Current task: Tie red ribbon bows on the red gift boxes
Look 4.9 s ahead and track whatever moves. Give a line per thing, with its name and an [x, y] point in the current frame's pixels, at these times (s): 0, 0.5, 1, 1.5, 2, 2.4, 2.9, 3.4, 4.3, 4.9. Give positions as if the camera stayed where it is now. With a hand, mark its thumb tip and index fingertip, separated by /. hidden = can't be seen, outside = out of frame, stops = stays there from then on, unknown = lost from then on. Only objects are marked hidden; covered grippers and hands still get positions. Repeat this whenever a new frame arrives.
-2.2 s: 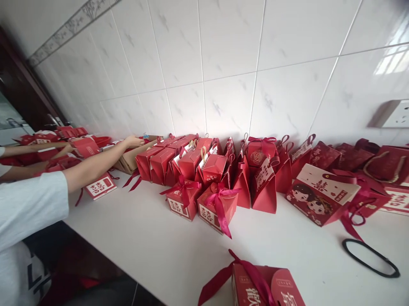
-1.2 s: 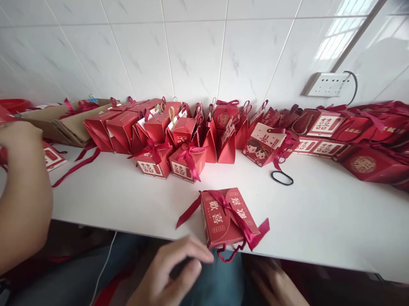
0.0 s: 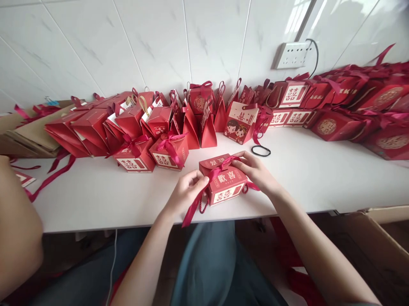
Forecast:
left hand: [210, 179]/[203, 189] [206, 158]/[197, 163] [206, 162]/[195, 169] [205, 164]/[196, 171] [204, 162]/[194, 168] [205, 164]/[195, 169] [203, 164]/[193, 169] [189, 153]/[178, 161] [199, 155]/[194, 169] [204, 164]/[197, 171]
right hand: [231, 161]/[233, 163] [235, 149]/[240, 160] [238, 160]/[244, 167] [244, 153]/[244, 168] [244, 158]/[250, 169] [241, 158]/[246, 165] [249, 164]/[254, 169] [263, 165]/[266, 171] [265, 150]/[257, 163] [247, 157]/[251, 167]

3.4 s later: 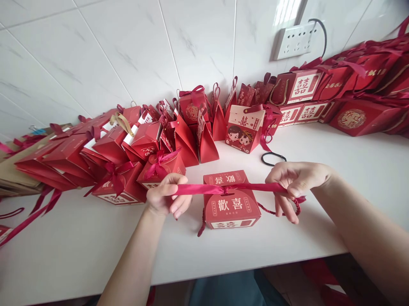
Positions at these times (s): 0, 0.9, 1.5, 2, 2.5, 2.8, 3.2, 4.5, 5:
red gift box with ribbon and cord handles: [230, 201] [231, 200] [230, 201] [231, 201] [231, 201] [232, 201] [231, 201] [225, 220] [226, 204]
left hand: [181, 189]/[169, 196] [196, 188]/[192, 204] [205, 197]/[197, 205] [209, 193]/[198, 203] [209, 194]/[195, 203] [208, 194]/[198, 205] [205, 197]/[190, 204] [213, 104]/[220, 107] [187, 142]/[188, 161]
right hand: [292, 198]/[295, 201] [290, 173]/[278, 188] [264, 182]/[270, 192] [253, 186]/[263, 189] [257, 195]/[267, 200] [256, 198]/[267, 201] [260, 198]/[269, 199] [240, 86]/[233, 95] [258, 135]/[251, 156]

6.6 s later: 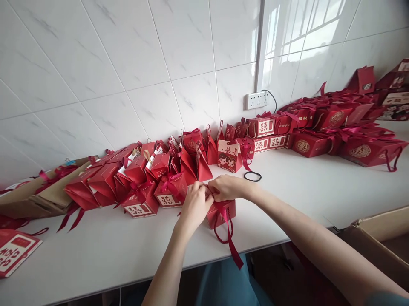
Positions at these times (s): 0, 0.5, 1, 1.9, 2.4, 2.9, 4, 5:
red gift box with ribbon and cord handles: [220, 208] [220, 209] [223, 203] [220, 207] [219, 206] [219, 205] [218, 192] [217, 194]
left hand: [209, 195]/[211, 196] [210, 195]/[212, 195] [216, 196]/[215, 197] [215, 195]/[215, 195] [215, 196]/[214, 197] [211, 190]/[213, 194] [213, 185]/[214, 186] [204, 182]/[205, 183]
right hand: [217, 197]/[216, 197] [216, 193]/[216, 195] [185, 245]/[183, 227] unknown

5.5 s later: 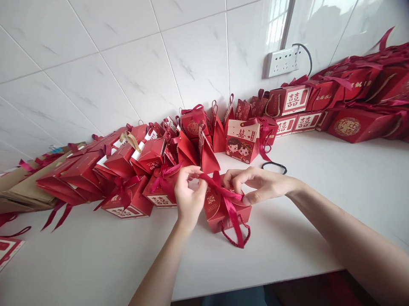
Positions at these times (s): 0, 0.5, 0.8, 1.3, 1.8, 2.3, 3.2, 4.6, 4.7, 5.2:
red gift box with ribbon and cord handles: [227, 205] [220, 211] [220, 211] [217, 216] [206, 205] [199, 213] stops
left hand: [203, 178]/[200, 172] [173, 169]/[164, 167] [160, 164]/[154, 165] [167, 133]/[158, 123] [167, 114]/[171, 122] [195, 123]/[200, 123] [177, 115]/[187, 137] [183, 115]/[197, 126] [185, 115]/[197, 128] [203, 120]/[210, 120]
right hand: [241, 205]/[248, 201] [261, 193]/[259, 193] [277, 157]/[271, 167] [230, 139]/[229, 149] [203, 123]/[215, 137] [189, 125]/[205, 119] [205, 142]/[188, 147] [200, 135]/[200, 136] [203, 127]/[198, 127] [207, 107]/[207, 77]

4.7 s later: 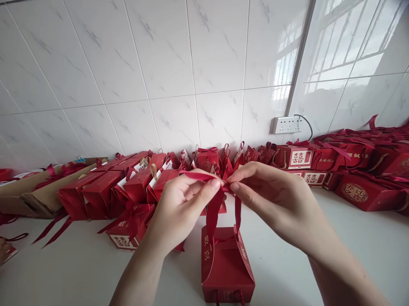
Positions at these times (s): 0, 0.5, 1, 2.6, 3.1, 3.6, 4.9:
left hand: [220, 178]/[225, 184] [234, 184]/[236, 181] [238, 184]/[236, 204] [170, 207]/[166, 220] [216, 230]/[209, 235] [211, 254]/[210, 252] [202, 255]/[202, 258]
right hand: [231, 188]/[228, 186] [238, 177]/[240, 159] [240, 173]/[248, 169] unknown

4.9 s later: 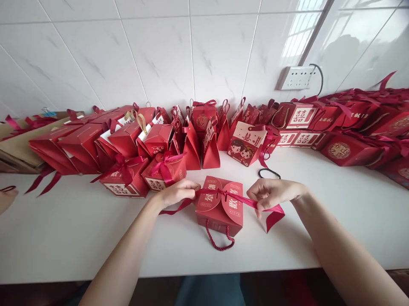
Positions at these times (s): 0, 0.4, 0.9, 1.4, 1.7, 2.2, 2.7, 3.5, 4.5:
red gift box with ribbon and cord handles: [220, 206] [226, 207] [227, 208] [228, 209] [228, 209] [230, 211] [232, 214] [234, 218] [225, 224]
left hand: [196, 198]/[196, 201] [198, 205]/[189, 205] [206, 209]/[189, 213] [204, 210]/[193, 217] [205, 210]/[192, 215] [205, 212]/[191, 214] [208, 205]/[207, 198] [235, 183]/[230, 188] [223, 184]/[221, 183]
right hand: [256, 212]/[268, 204] [268, 209]/[277, 202] [247, 196]/[253, 209] [247, 198]/[260, 209] [248, 196]/[254, 209] [239, 192]/[234, 203] [231, 189]/[225, 198] [230, 191]/[225, 192] [228, 198]/[223, 197]

